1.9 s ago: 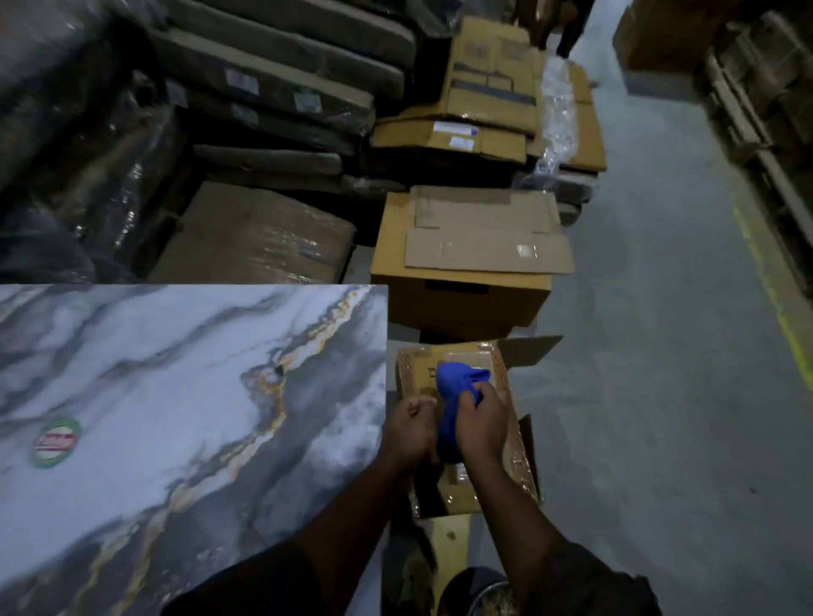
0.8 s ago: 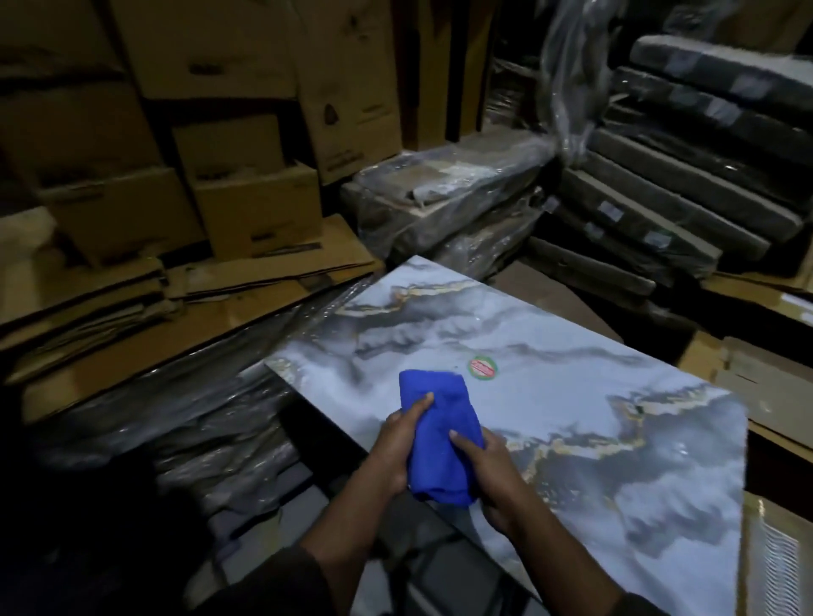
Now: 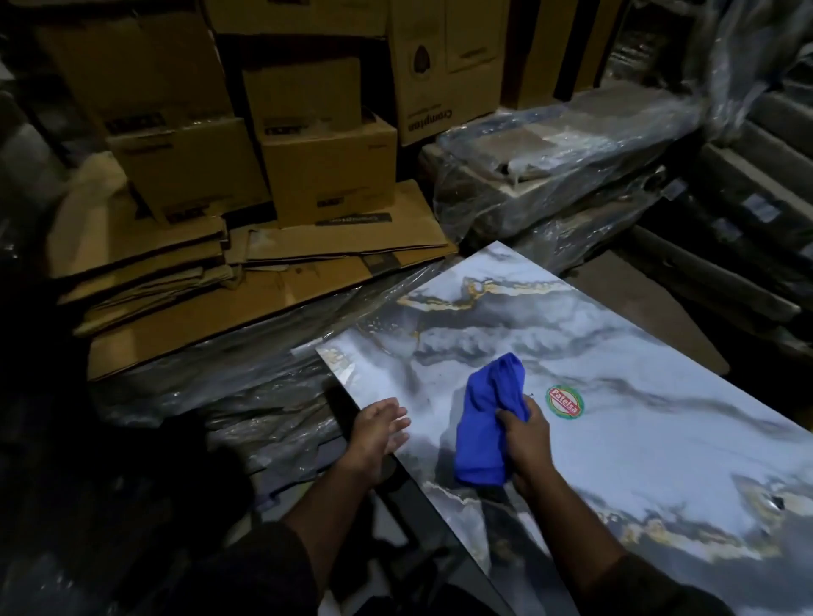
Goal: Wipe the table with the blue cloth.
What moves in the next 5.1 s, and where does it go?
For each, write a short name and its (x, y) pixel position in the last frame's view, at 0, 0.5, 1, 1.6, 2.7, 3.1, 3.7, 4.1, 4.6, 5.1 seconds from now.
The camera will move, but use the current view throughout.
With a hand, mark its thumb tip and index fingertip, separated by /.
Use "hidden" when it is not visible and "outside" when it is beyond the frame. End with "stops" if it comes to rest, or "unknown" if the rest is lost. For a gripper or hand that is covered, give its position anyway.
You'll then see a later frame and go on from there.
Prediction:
blue cloth: (488, 423) (476, 443) (456, 441) (372, 360) (518, 297) (546, 304) (446, 286) (500, 391) (405, 375) (464, 455)
left hand: (396, 404)/(398, 404) (380, 368)/(384, 369) (342, 362)/(348, 350) (338, 344)/(351, 333) (431, 296)/(432, 287) (436, 300)/(439, 292) (421, 284)/(414, 282) (423, 352)/(426, 330) (402, 343)/(409, 327) (398, 379)/(408, 351)
right hand: (500, 419)/(498, 404) (448, 440)/(489, 425) (434, 441)/(472, 443) (356, 383)/(352, 356) (491, 298)/(516, 284) (527, 309)/(540, 299) (426, 295)/(432, 280) (474, 404)/(495, 392) (378, 383)/(397, 361) (430, 444)/(463, 442)

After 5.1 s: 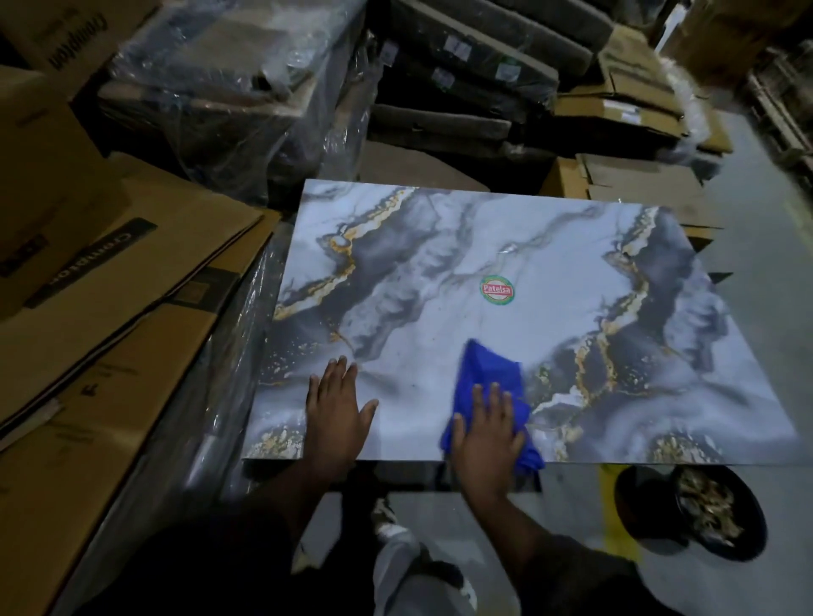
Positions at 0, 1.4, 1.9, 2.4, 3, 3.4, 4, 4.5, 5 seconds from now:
blue cloth: (489, 400) (450, 221) (427, 280) (502, 397) (521, 313) (527, 234) (492, 250) (536, 391) (589, 399)
left hand: (373, 395)/(352, 360) (413, 290)/(392, 264) (404, 277)/(393, 260) (457, 333)/(440, 308) (475, 281)/(461, 261) (474, 244)/(468, 225) (491, 236)/(473, 214) (526, 345)/(515, 306) (540, 355)/(527, 338)
right hand: (455, 420)/(476, 391) (433, 215)/(459, 198) (412, 294)/(405, 260) (477, 390)/(517, 378) (500, 300)/(545, 302) (506, 223)/(544, 221) (477, 259)/(473, 231) (506, 387)/(535, 356) (572, 373)/(614, 397)

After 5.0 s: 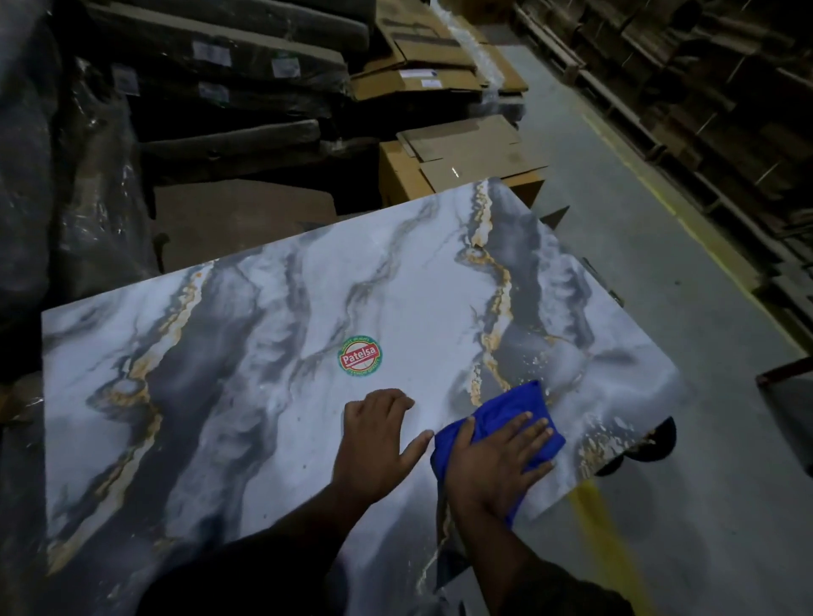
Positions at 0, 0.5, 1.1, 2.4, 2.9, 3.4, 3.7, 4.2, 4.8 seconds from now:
blue cloth: (498, 442) (461, 309) (407, 215) (541, 442) (540, 346) (498, 243) (474, 208) (473, 265) (593, 397)
left hand: (428, 430)/(410, 407) (403, 307)/(392, 298) (398, 267)/(384, 254) (511, 428)/(496, 386) (487, 346)/(466, 316) (474, 267)/(453, 250) (471, 273)/(453, 249) (472, 268)/(452, 247) (527, 352)/(506, 328)
right hand: (471, 422)/(520, 424) (435, 298)/(480, 287) (384, 213)/(406, 189) (517, 445)/(553, 419) (513, 336)/(558, 327) (477, 239)/(510, 223) (452, 206)/(475, 185) (465, 276)/(453, 245) (577, 392)/(592, 379)

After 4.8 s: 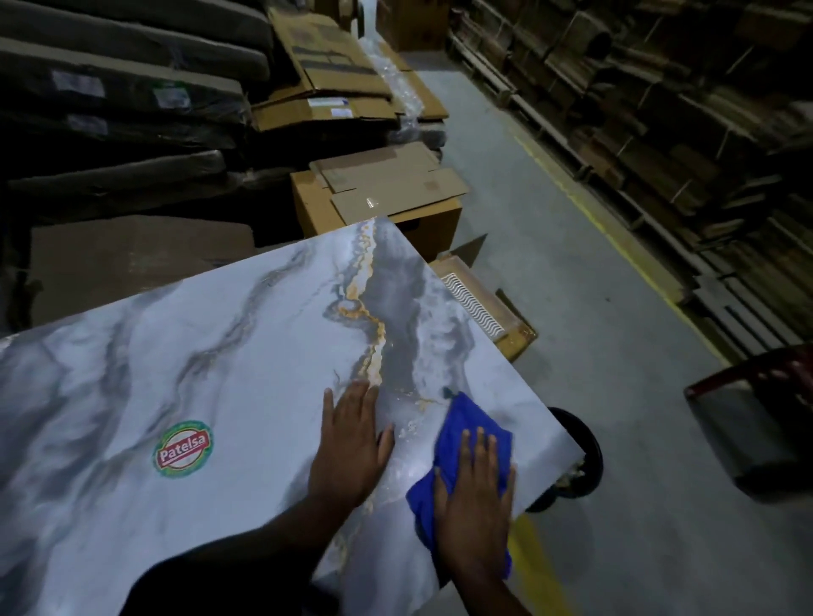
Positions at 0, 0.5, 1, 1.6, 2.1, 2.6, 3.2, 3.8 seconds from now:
blue cloth: (464, 469) (500, 436) (444, 319) (365, 233) (408, 326) (487, 470) (441, 480) (403, 383)
left hand: (387, 424)/(370, 393) (390, 417)/(377, 402) (363, 327)/(352, 332) (357, 316)/(348, 317) (360, 339)/(349, 319) (442, 489)/(426, 463) (407, 488)/(373, 466) (338, 456)/(323, 442)
right hand: (442, 468)/(468, 444) (475, 417)/(518, 414) (420, 313)/(457, 295) (345, 235)/(350, 210) (400, 349)/(378, 314) (472, 506)/(456, 443) (439, 517)/(411, 459) (404, 405)/(383, 363)

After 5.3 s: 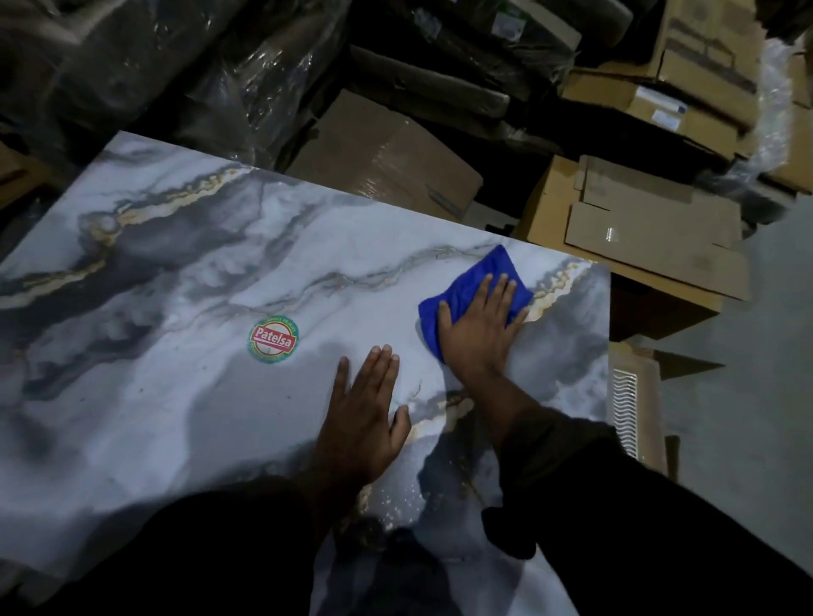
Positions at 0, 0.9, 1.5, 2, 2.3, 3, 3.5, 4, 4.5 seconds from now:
blue cloth: (475, 301) (460, 240) (387, 311) (403, 486) (400, 575) (399, 430) (427, 322) (422, 240) (353, 395)
left hand: (400, 408)/(391, 359) (401, 406)/(394, 360) (393, 405)/(381, 357) (380, 422)/(369, 374) (350, 485)/(344, 436) (330, 411)/(329, 377) (345, 340)/(336, 322) (340, 337)/(337, 310) (324, 334)/(328, 320)
right hand: (447, 303)/(494, 281) (450, 233)/(460, 210) (385, 333)/(367, 302) (395, 517)/(388, 462) (364, 602)/(405, 544) (354, 432)/(414, 408) (390, 315)/(443, 303) (395, 247)/(419, 216) (335, 421)/(341, 368)

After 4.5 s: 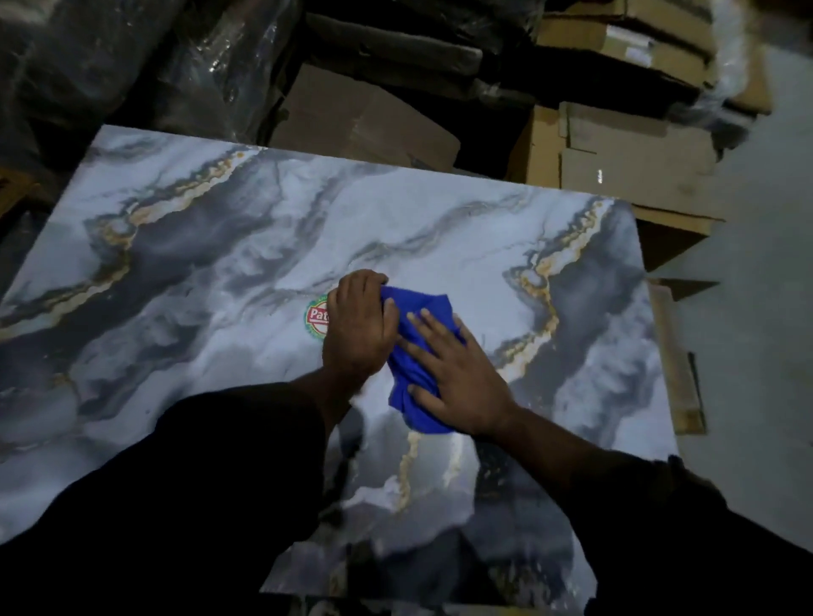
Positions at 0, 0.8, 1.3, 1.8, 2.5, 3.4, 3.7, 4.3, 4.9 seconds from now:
blue cloth: (422, 356) (447, 365) (403, 490) (435, 324) (418, 384) (366, 213) (365, 283) (336, 461) (384, 318)
left hand: (384, 301)/(382, 287) (389, 337)/(385, 296) (381, 334)/(384, 297) (370, 324)/(378, 295) (352, 308)/(345, 270) (333, 288)/(327, 246) (321, 290)/(325, 252) (298, 354)/(300, 308) (293, 324)/(298, 287)
right hand: (410, 384)/(403, 332) (405, 360)/(463, 344) (361, 505)/(413, 465) (396, 330)/(442, 306) (384, 396)/(430, 361) (354, 231)/(355, 194) (345, 305)/(353, 260) (286, 459)/(356, 444) (340, 310)/(401, 301)

